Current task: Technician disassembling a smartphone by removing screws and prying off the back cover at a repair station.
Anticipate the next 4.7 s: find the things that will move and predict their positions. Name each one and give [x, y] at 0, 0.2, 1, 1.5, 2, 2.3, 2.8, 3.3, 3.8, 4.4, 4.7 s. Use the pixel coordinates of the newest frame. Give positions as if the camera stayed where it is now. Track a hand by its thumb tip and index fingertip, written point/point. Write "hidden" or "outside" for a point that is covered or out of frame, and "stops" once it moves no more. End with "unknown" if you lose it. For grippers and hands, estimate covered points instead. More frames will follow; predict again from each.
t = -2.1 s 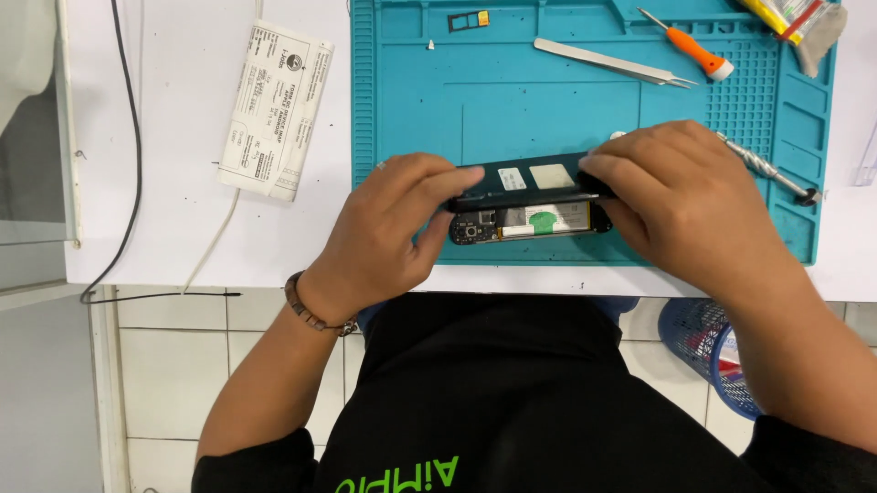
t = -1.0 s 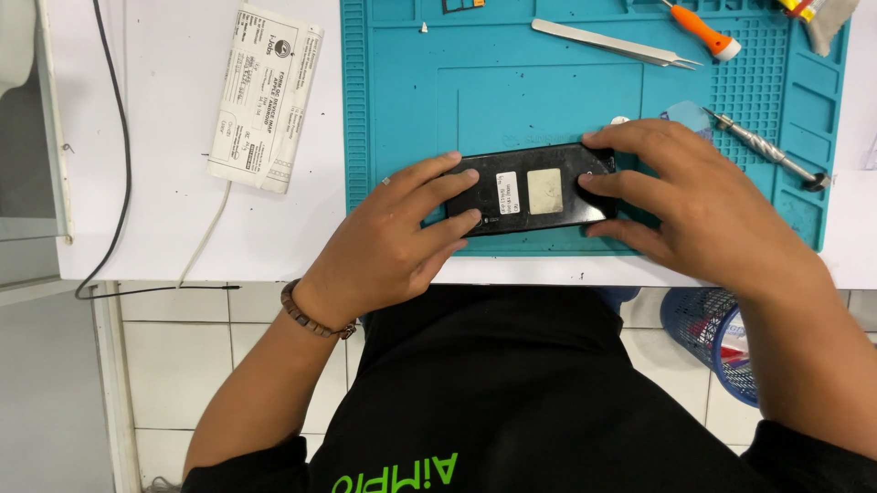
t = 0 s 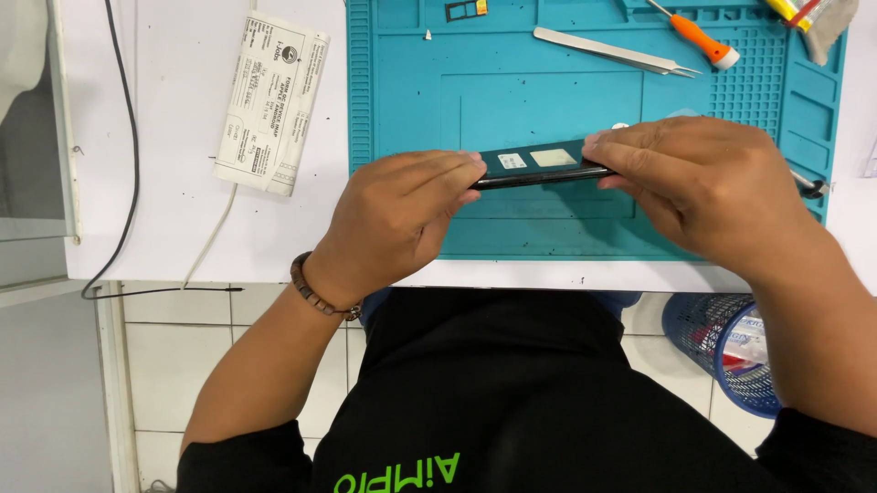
black smartphone: [537, 166] [536, 165] [560, 154] [571, 159] [554, 167] [549, 173] [498, 194] [488, 194] [510, 189] [553, 185] [561, 216]
left hand: [472, 189]/[480, 169] [471, 183]/[478, 168] [524, 177]/[531, 143] [540, 191]/[546, 138] [543, 187]/[554, 165] [524, 188]/[533, 166] [502, 210]/[504, 186] [461, 205]/[465, 190] [484, 202]/[485, 192] [534, 194]/[539, 175] [561, 235]/[576, 192]
right hand: [606, 178]/[592, 147] [604, 171]/[595, 147] [621, 158]/[614, 138] [606, 186]/[600, 141] [572, 189]/[570, 137] [563, 193]/[560, 145] [509, 201]/[526, 181] [502, 214]/[506, 161] [517, 219]/[520, 161] [562, 200]/[570, 170] [579, 225]/[583, 195]

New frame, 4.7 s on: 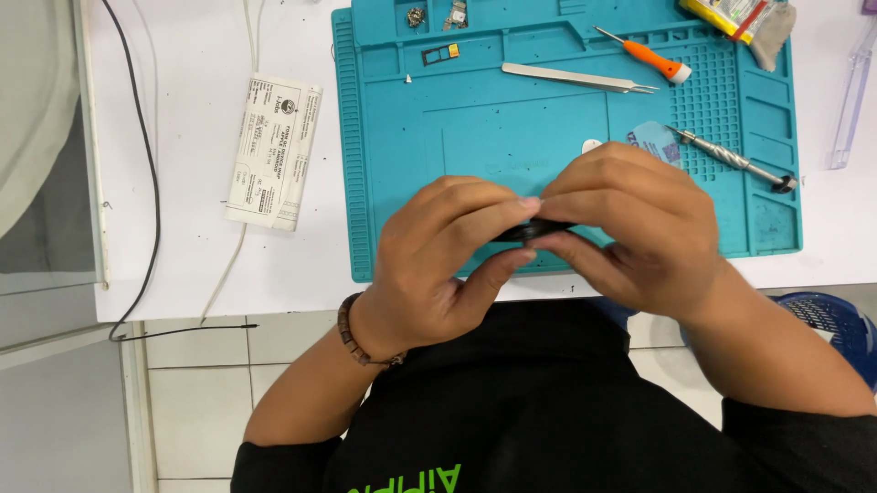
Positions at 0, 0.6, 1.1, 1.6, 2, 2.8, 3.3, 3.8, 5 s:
black smartphone: [521, 230] [494, 229] [490, 244] [487, 247] [489, 241] [465, 216] [517, 122] [562, 56] [518, 56]
left hand: [521, 246]/[529, 207] [487, 249]/[484, 216] [493, 253]/[489, 231] [482, 253]/[483, 240] [497, 263]/[487, 224] [426, 229]/[436, 204] [493, 137]/[499, 119] [468, 83]/outside [405, 17]/outside
right hand: [538, 237]/[539, 210] [521, 240]/[528, 213] [515, 257]/[523, 217] [504, 258]/[509, 220] [506, 239]/[499, 215] [490, 226]/[492, 198] [542, 142]/[543, 100] [560, 90]/[546, 86] [532, 123]/[515, 30]

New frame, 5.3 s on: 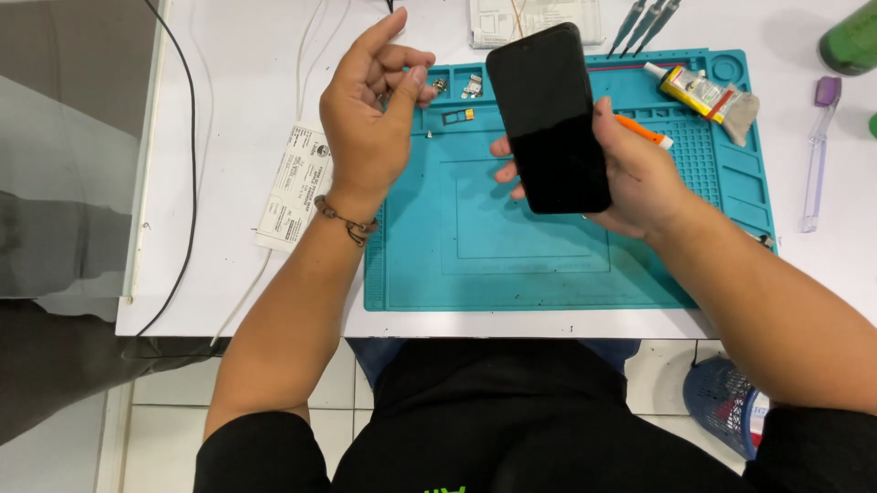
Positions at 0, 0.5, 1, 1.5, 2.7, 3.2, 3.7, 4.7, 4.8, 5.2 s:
black smartphone: [550, 119] [579, 95] [584, 96] [585, 95] [580, 120] [548, 132] [546, 131] [545, 143] [540, 150] [539, 137]
SIM tray with yellow card: [458, 116] [458, 116] hidden hidden [476, 105] [476, 112] [479, 116] hidden hidden hidden
left hand: [417, 71]/[401, 16] [440, 102]/[445, 99] [467, 107]/[467, 116] [466, 110]/[465, 119] [476, 101]/[479, 102] [479, 112]/[477, 104] [482, 115]/[466, 105] [480, 124]/[491, 77] [485, 124]/[488, 85] [486, 119]/[487, 72]
right hand: [598, 107]/[512, 114] [636, 67]/[537, 75] [639, 64]/[539, 70] [639, 63]/[540, 69] [638, 77]/[540, 110] [605, 90]/[508, 128] [600, 97]/[507, 131] [596, 97]/[500, 141] [588, 103]/[490, 151] [588, 115]/[497, 137]

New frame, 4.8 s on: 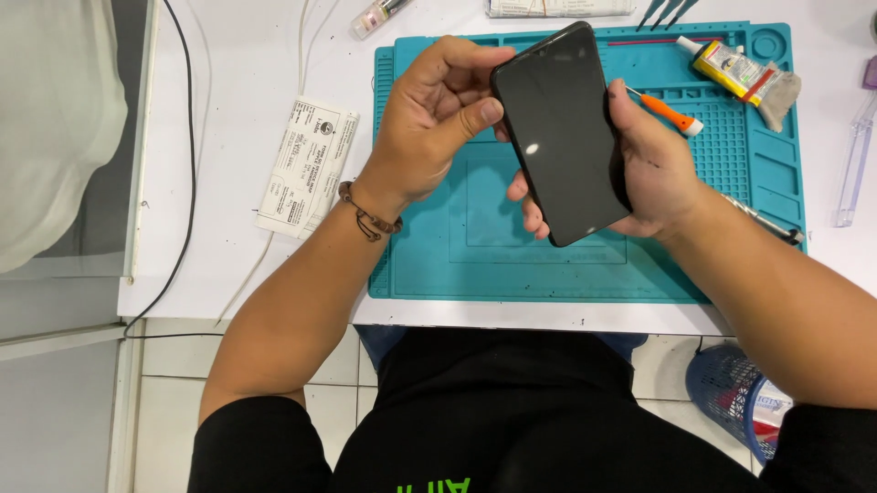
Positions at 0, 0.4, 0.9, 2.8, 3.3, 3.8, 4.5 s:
black smartphone: [562, 134] [561, 120] [557, 117] [802, 235] outside outside outside
left hand: [502, 103]/[507, 60] [503, 99]/[507, 45] [502, 96]/[501, 46] [817, 238]/[814, 193] outside outside outside
right hand: [619, 83]/[506, 133] [618, 96]/[514, 118] [616, 107]/[513, 123] unknown

